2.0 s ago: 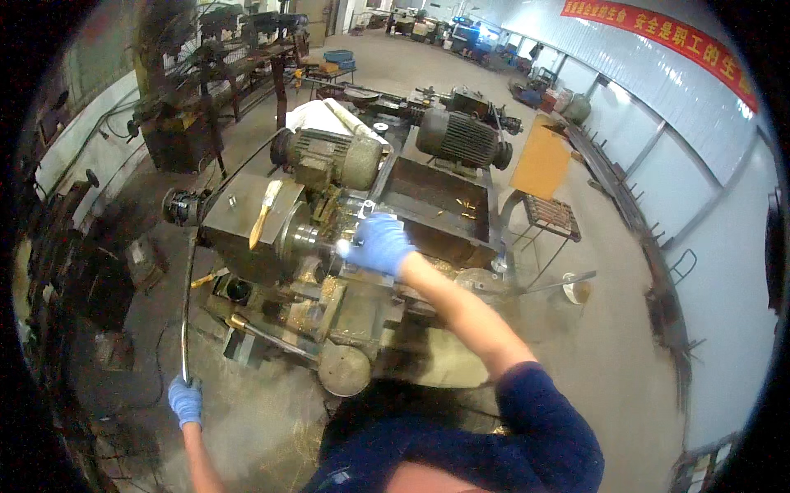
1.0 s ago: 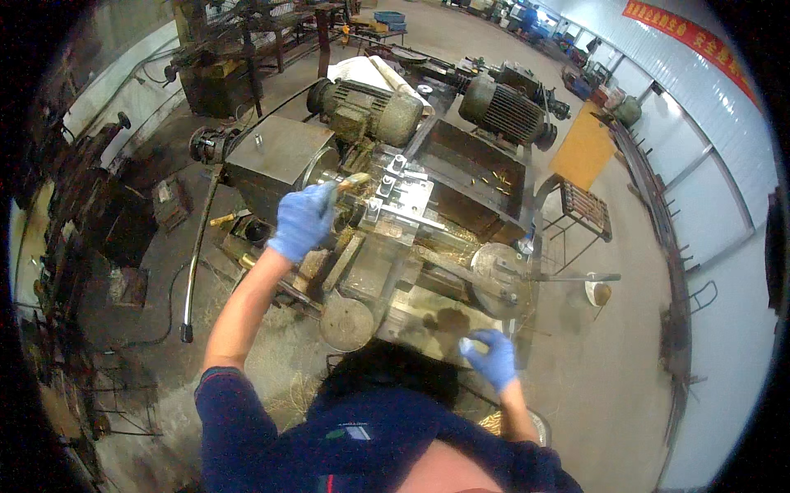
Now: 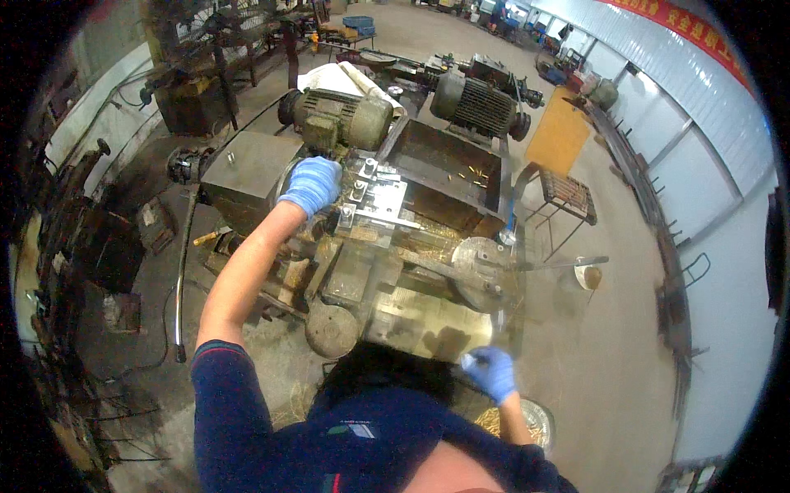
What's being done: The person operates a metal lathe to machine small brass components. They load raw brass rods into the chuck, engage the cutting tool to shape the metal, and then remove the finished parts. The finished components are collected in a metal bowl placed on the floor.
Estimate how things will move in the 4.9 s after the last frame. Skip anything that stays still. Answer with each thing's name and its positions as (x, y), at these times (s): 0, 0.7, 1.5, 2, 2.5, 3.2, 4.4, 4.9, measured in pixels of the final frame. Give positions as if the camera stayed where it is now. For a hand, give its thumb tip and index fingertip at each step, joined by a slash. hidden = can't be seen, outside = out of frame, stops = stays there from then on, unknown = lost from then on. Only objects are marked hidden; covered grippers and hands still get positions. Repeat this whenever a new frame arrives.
wooden-handled paintbrush: (286, 173) (233, 161) (260, 169) stops
long curved steel lever with black tip: (183, 269) (183, 269) (183, 269) (183, 269) (183, 269) (183, 269) (185, 274) (165, 246)
small brass rod: hidden hidden hidden hidden hidden (422, 316) (320, 203) (324, 204)
left hand: (337, 177)/(332, 174) (222, 189)/(213, 174) (213, 179)/(205, 163) (227, 224)/(221, 212) (310, 250)/(314, 242) (430, 307)/(425, 318) (191, 337)/(189, 339) (134, 313)/(134, 309)
right hand: (463, 360)/(471, 356) (493, 359)/(496, 365) (491, 418)/(497, 416) (501, 407)/(510, 411) (534, 392)/(531, 397) (415, 336)/(423, 325) (314, 225)/(323, 212) (305, 221)/(328, 213)

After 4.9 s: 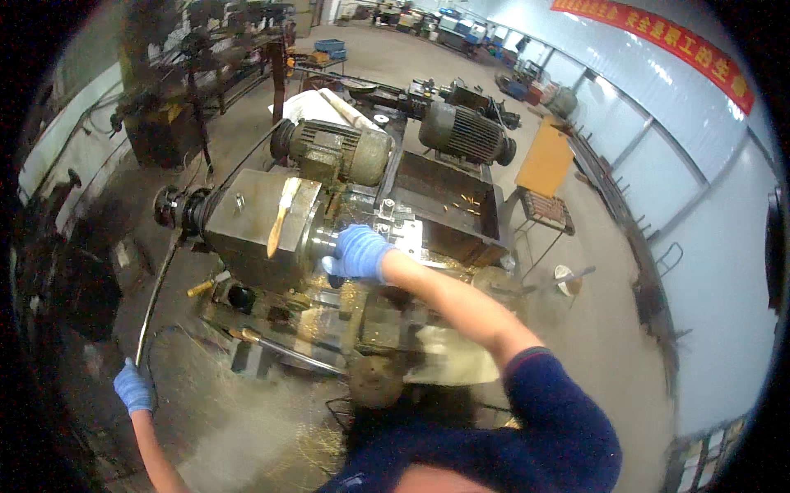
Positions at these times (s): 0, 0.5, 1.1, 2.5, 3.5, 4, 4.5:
long curved steel lever with black tip: (157, 292) (151, 312) stops
short brass-tipped lever on round hub: (293, 352) (293, 352) (293, 352) (280, 348) (280, 365) (275, 411) (266, 405)
long straight steel lever on round disc: (558, 281) (558, 281) (564, 280) (547, 351) (555, 303) (555, 334) (552, 336)
left hand: (132, 370)/(130, 365) (180, 341)/(172, 333) (227, 346)/(220, 341) (234, 292)/(227, 296) (233, 330)/(228, 338) (226, 401)/(227, 404) (218, 392)/(217, 396)
right hand: (326, 265)/(346, 255) (412, 287)/(420, 278) (549, 305)/(554, 284) (578, 399)/(585, 398) (567, 303)/(575, 296) (581, 342)/(586, 340) (583, 353)/(589, 352)

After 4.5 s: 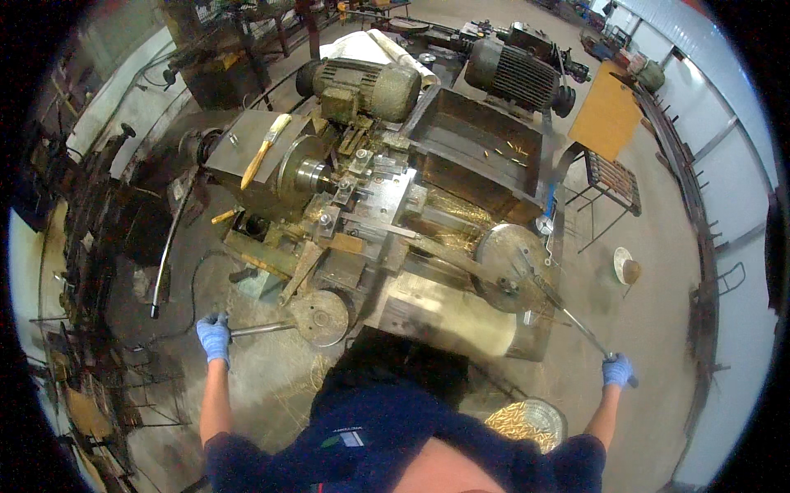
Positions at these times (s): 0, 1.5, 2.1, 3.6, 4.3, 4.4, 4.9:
long straight steel lever on round disc: (583, 328) (578, 329) (577, 331) (578, 347) (576, 352) (577, 355) (575, 359)
left hand: (221, 311)/(221, 315) (228, 302)/(223, 301) (231, 300)/(226, 297) (256, 292)/(253, 288) stops
right hand: (610, 358)/(616, 360) (610, 384)/(619, 387) (606, 389)/(615, 392) (595, 408)/(604, 413) (589, 417)/(598, 421) (588, 419)/(598, 423) (583, 417)/(592, 421)

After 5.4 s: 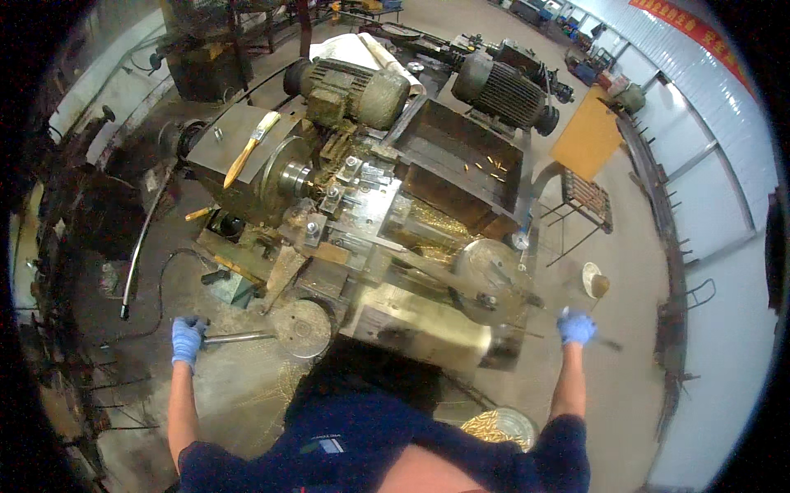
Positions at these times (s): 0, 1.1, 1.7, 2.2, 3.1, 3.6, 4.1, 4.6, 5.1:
short brass-tipped lever on round hub: (232, 338) (250, 382) (273, 355) (271, 357) (270, 357) (270, 359) (268, 360) (262, 385) (239, 295)
long straight steel lever on round disc: (562, 319) (547, 316) (547, 340) (553, 346) (548, 350) (549, 359) (543, 362) (559, 285) (553, 315)
left hand: (199, 322)/(197, 323) (224, 392)/(228, 401) (281, 366)/(272, 365) (282, 365)/(276, 364) (280, 367)/(279, 363) (281, 370)/(281, 364) (278, 370)/(277, 363) (221, 388)/(230, 397) (209, 239)/(212, 248)
right hand: (564, 312)/(571, 315) (563, 314)/(567, 323) (555, 362)/(564, 362) (577, 395)/(584, 397) (571, 406)/(578, 410) (566, 412)/(573, 417) (546, 390)/(558, 389) (564, 280)/(568, 280) (560, 322)/(565, 323)

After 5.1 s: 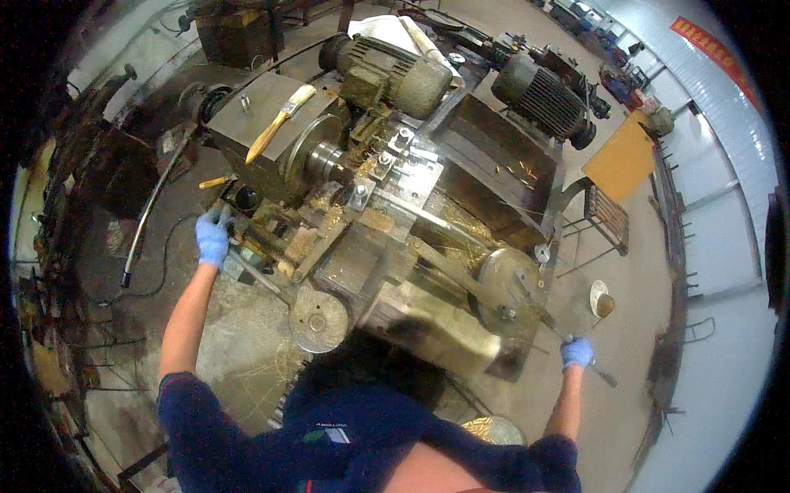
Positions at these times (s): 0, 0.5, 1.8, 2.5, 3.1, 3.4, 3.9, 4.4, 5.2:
wooden-handled paintbrush: (279, 123) (279, 123) (279, 123) (279, 123) (279, 123) (279, 123) (279, 123) (290, 123) (354, 165)
long curved steel lever with black tip: (149, 205) (149, 205) (149, 205) (159, 199) (171, 190) (190, 205) (180, 216) stops
long straight steel lever on round disc: (562, 335) (538, 362) (587, 311) stops
small brass rod: (347, 168) (347, 168) (347, 168) (347, 168) (347, 168) (353, 165) (531, 187) hidden hidden
left hand: (229, 207)/(231, 217) (231, 193)/(233, 199) (240, 259)/(234, 258) (138, 254)/(128, 247) (145, 260)/(137, 258) (180, 281)/(172, 282) (212, 191)/(197, 169) (283, 149)/(274, 132) (350, 175)/(353, 166)
right hand: (568, 343)/(572, 345) (533, 381)/(540, 391) (532, 321)/(538, 320) (567, 351)/(564, 344) (396, 206)/(406, 181) (335, 190)/(359, 180) (503, 215)/(520, 205) (467, 349)/(481, 338) (479, 365)/(493, 351)

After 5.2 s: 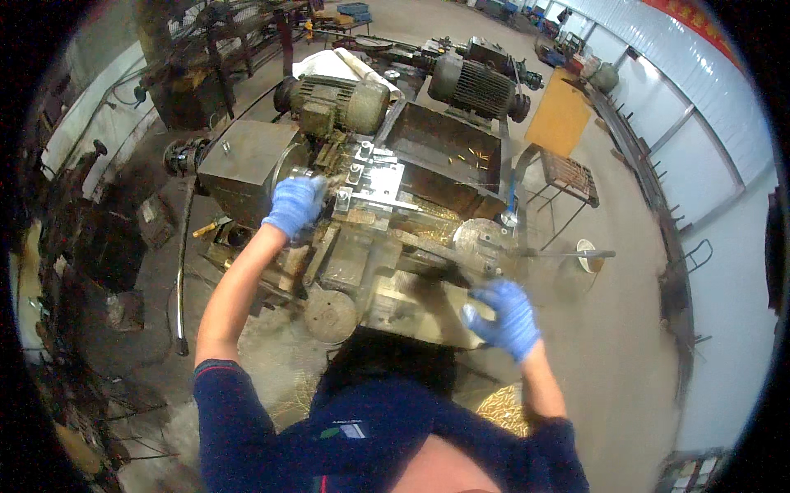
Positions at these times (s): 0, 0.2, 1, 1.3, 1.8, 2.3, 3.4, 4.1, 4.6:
wooden-handled paintbrush: (321, 182) (330, 143) (338, 159) (318, 150) (275, 134) (259, 149) (253, 160) stops
small brass rod: hidden hidden hidden hidden hidden hidden (514, 387) (430, 290) (398, 281)
left hand: (320, 191)/(321, 184) (328, 151)/(329, 144) (334, 164)/(330, 159) (330, 167)/(327, 159) (265, 152)/(263, 133) (233, 171)/(234, 150) (224, 209)/(222, 191) (422, 286)/(430, 294) (399, 286)/(395, 290)
right hand: (468, 311)/(476, 297) (472, 309)/(480, 283) (522, 361)/(523, 363) (520, 391)/(521, 382) (517, 341)/(531, 324) (521, 406)/(526, 410) (504, 387)/(515, 388) (423, 327)/(429, 300) (392, 309)/(401, 305)

